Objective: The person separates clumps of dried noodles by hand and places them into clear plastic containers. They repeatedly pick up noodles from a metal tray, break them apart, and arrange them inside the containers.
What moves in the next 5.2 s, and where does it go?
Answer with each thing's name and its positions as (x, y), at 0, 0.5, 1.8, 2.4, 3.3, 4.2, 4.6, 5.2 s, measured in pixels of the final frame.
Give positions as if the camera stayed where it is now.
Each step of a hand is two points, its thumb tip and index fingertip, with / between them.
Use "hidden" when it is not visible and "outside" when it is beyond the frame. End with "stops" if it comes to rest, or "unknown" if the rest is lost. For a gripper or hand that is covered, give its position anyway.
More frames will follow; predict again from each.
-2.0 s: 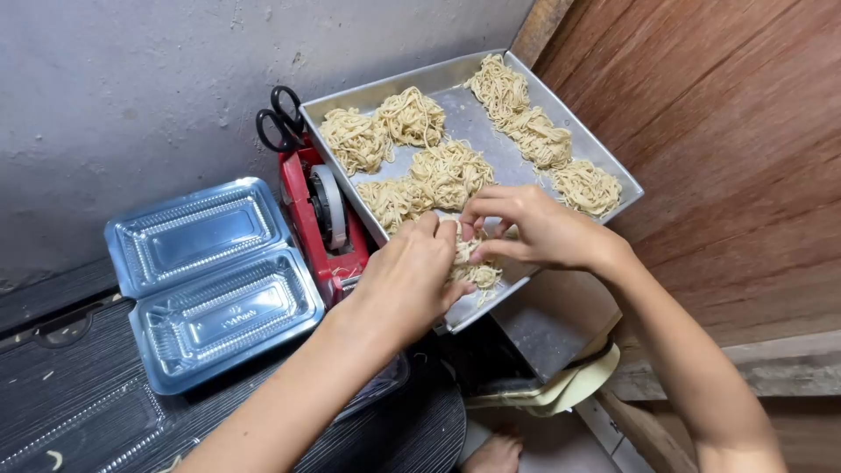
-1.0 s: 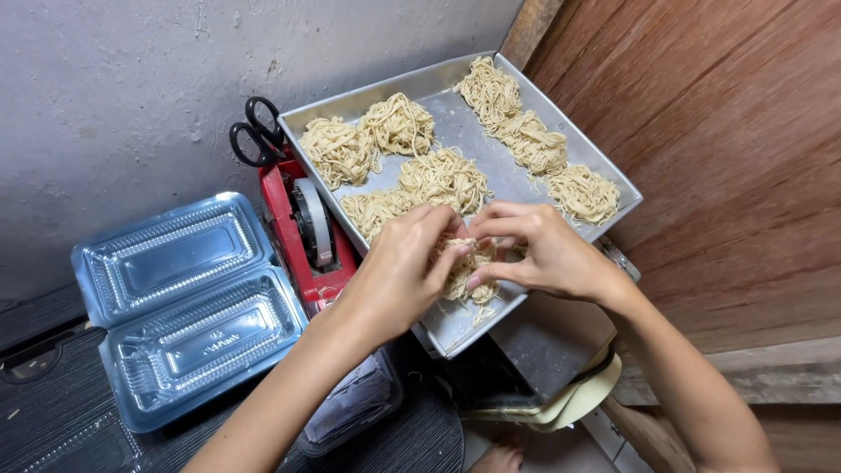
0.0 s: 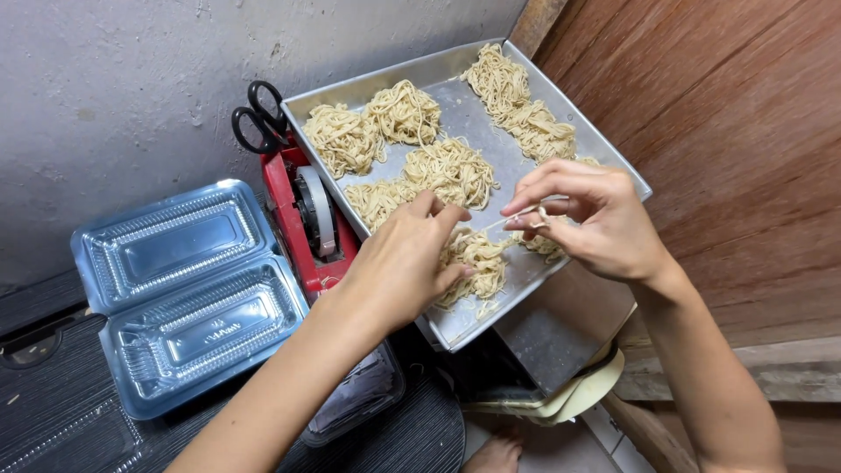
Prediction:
clump of dried noodles: (464, 244) (471, 247) (473, 248) (451, 245) (478, 204) (456, 239) (261, 411) outside
left hand: (459, 272)/(460, 226) (474, 273)/(474, 234) (468, 242)/(470, 233) (444, 275)/(441, 249) (497, 227)/(484, 188) (464, 248)/(463, 221) (283, 417)/(276, 375) outside
right hand: (512, 219)/(507, 209) (488, 244)/(484, 233) (482, 270)/(476, 213) (503, 209)/(493, 208) (502, 218)/(494, 166) (498, 237)/(483, 212) (313, 418)/(292, 356) outside

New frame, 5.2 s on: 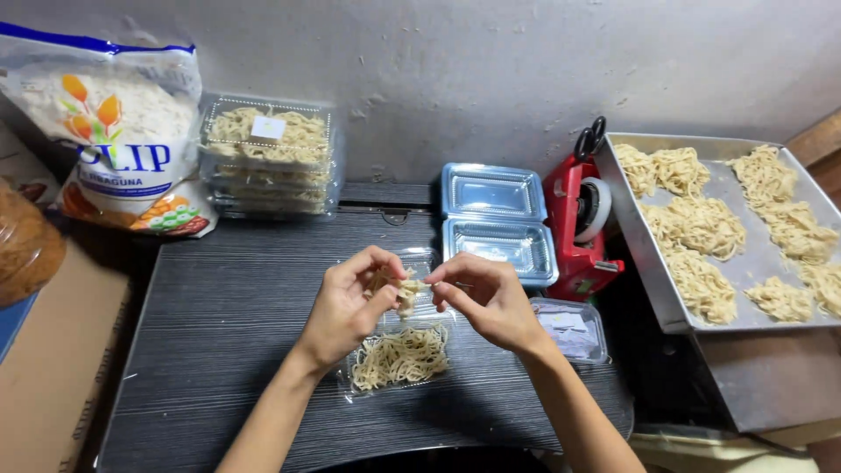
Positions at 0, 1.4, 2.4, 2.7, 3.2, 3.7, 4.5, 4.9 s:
clump of dried noodles: (401, 289) (389, 297) (385, 294) (387, 293) (381, 287) (384, 299) (372, 282) (357, 278)
left hand: (401, 289)/(409, 278) (409, 303)/(410, 287) (402, 287)/(403, 279) (397, 283)/(401, 281) (397, 289)/(400, 270) (403, 294)/(406, 284) (367, 271)/(371, 267) (338, 258)/(350, 258)
right hand: (435, 286)/(427, 280) (417, 293)/(416, 272) (421, 292)/(415, 280) (418, 296)/(416, 287) (431, 306)/(413, 309) (414, 299)/(412, 290) (421, 308)/(421, 307) (424, 329)/(424, 331)

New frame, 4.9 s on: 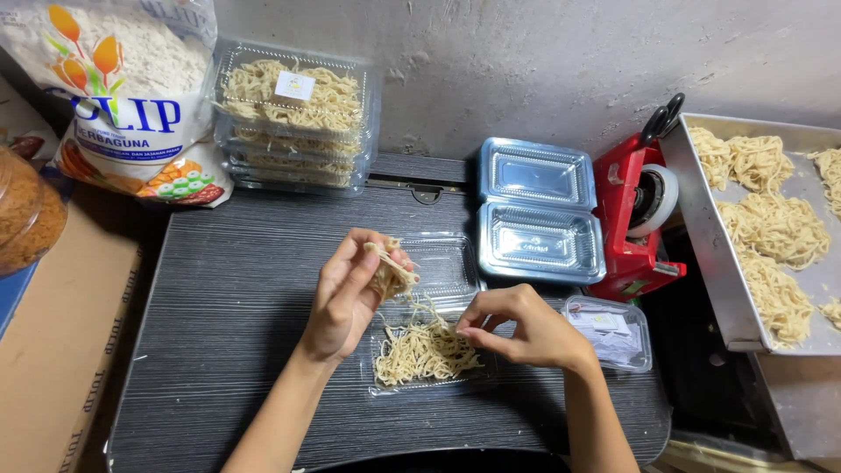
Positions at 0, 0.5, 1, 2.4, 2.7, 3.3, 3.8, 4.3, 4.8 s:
clump of dried noodles: (390, 272) (402, 280) (405, 282) (433, 289) (443, 284) (438, 293) (434, 298) (438, 286) (437, 291)
left hand: (371, 249)/(382, 248) (388, 259)/(399, 257) (400, 267)/(404, 262) (437, 302)/(435, 285) (434, 299)/(437, 287) (430, 293)/(427, 264) (438, 298)/(439, 279) (442, 307)/(438, 277) (437, 293)/(433, 261)
right hand: (462, 332)/(461, 334) (436, 340)/(429, 339) (427, 388)/(430, 376) (463, 275)/(455, 262) (445, 301)/(456, 245) (441, 305)/(443, 256) (441, 298)/(452, 250) (444, 292)/(461, 238) (446, 294)/(465, 238)

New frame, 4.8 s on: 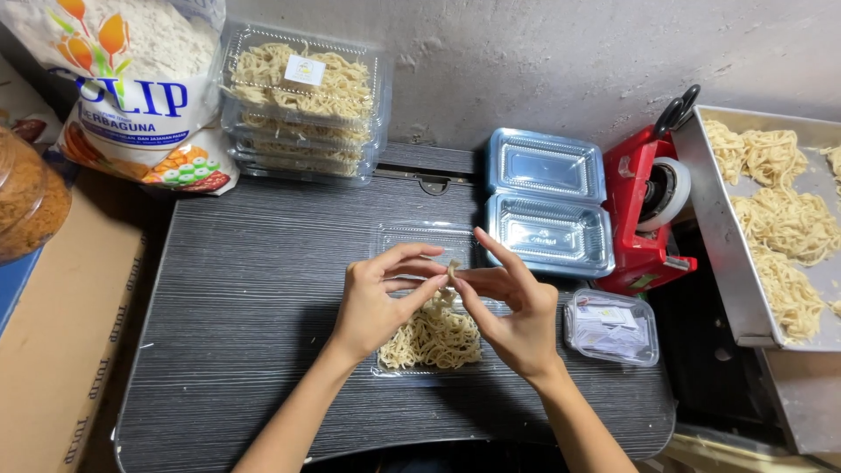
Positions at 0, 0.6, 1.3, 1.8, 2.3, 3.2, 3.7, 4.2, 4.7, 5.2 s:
clump of dried noodles: (448, 282) (374, 241) (447, 284) (448, 286) (444, 280) (586, 301) (581, 302) (517, 311) (486, 301) (508, 293)
left hand: (447, 284)/(444, 252) (353, 231)/(336, 205) (442, 288)/(429, 256) (445, 293)/(435, 251) (378, 247)/(382, 226) (414, 339)/(412, 342) (424, 342)/(435, 328) (465, 330)/(474, 322) (478, 334)/(467, 286) (474, 331)/(476, 323)
right hand: (457, 286)/(477, 229) (534, 269)/(533, 246) (452, 286)/(446, 280) (459, 286)/(451, 288) (551, 284)/(536, 289) (649, 281)/(633, 275) (631, 282)/(616, 278) (555, 283)/(537, 281) (494, 299)/(480, 300) (554, 269)/(538, 264)

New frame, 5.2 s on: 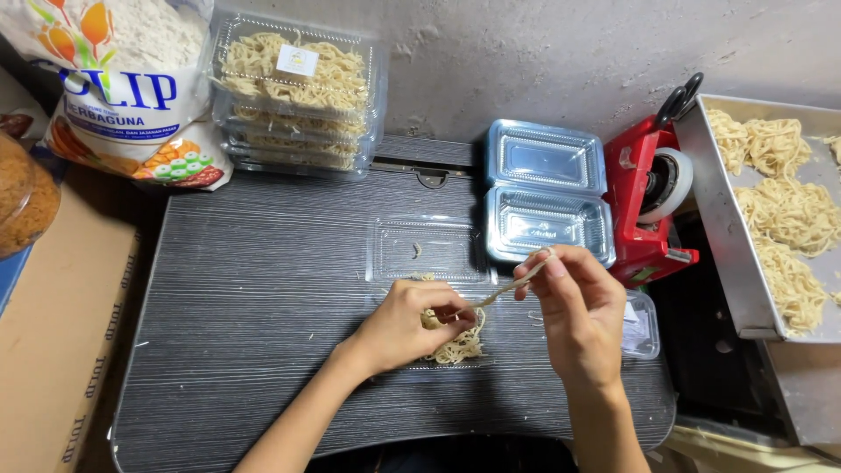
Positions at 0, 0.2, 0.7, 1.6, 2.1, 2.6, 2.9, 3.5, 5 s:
left hand: (472, 326)/(474, 318) (472, 337)/(477, 307) (481, 319)/(482, 313) (436, 304)/(428, 281) (449, 295)/(451, 283) (435, 269)/(446, 257) (410, 247)/(425, 241) (360, 229)/(370, 221) (397, 283)/(410, 268)
right hand: (553, 262)/(537, 258) (574, 262)/(556, 257) (527, 273)/(513, 271) (437, 345)/(437, 324) (457, 307)/(456, 288) (458, 300)/(452, 301) (461, 312)/(458, 320) (492, 329)/(492, 338) (445, 317)/(413, 306)

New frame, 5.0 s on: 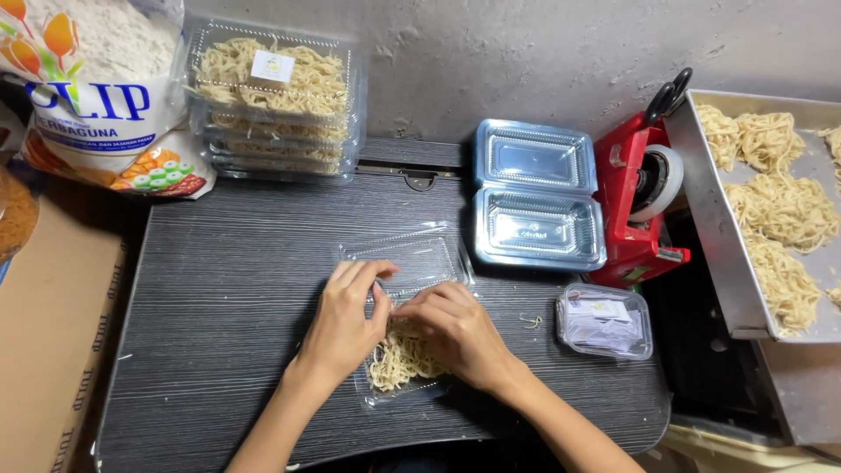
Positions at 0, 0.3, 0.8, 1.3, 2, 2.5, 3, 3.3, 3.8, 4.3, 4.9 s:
clear plastic clamshell container: (409, 309) (408, 314) (383, 272) (389, 253) stops
clump of dried noodles: hidden hidden hidden hidden (778, 281) (818, 271) outside outside (815, 283) outside (410, 236)
left hand: (382, 289)/(395, 273) (355, 274)/(358, 252) (314, 223)/(340, 223) (325, 223)/(307, 198) (288, 221)/(296, 228) (435, 244)/(430, 234) (461, 275)/(449, 251) (466, 280)/(458, 263) (474, 287)/(470, 275) (517, 300)/(520, 288) (404, 227)/(409, 214)
right hand: (432, 323)/(398, 313) (424, 356)/(386, 356) (426, 366)/(387, 352) (486, 311)/(468, 295) (742, 294)/(766, 264) outside outside outside (799, 281)/(800, 256) outside (460, 259)/(458, 236)

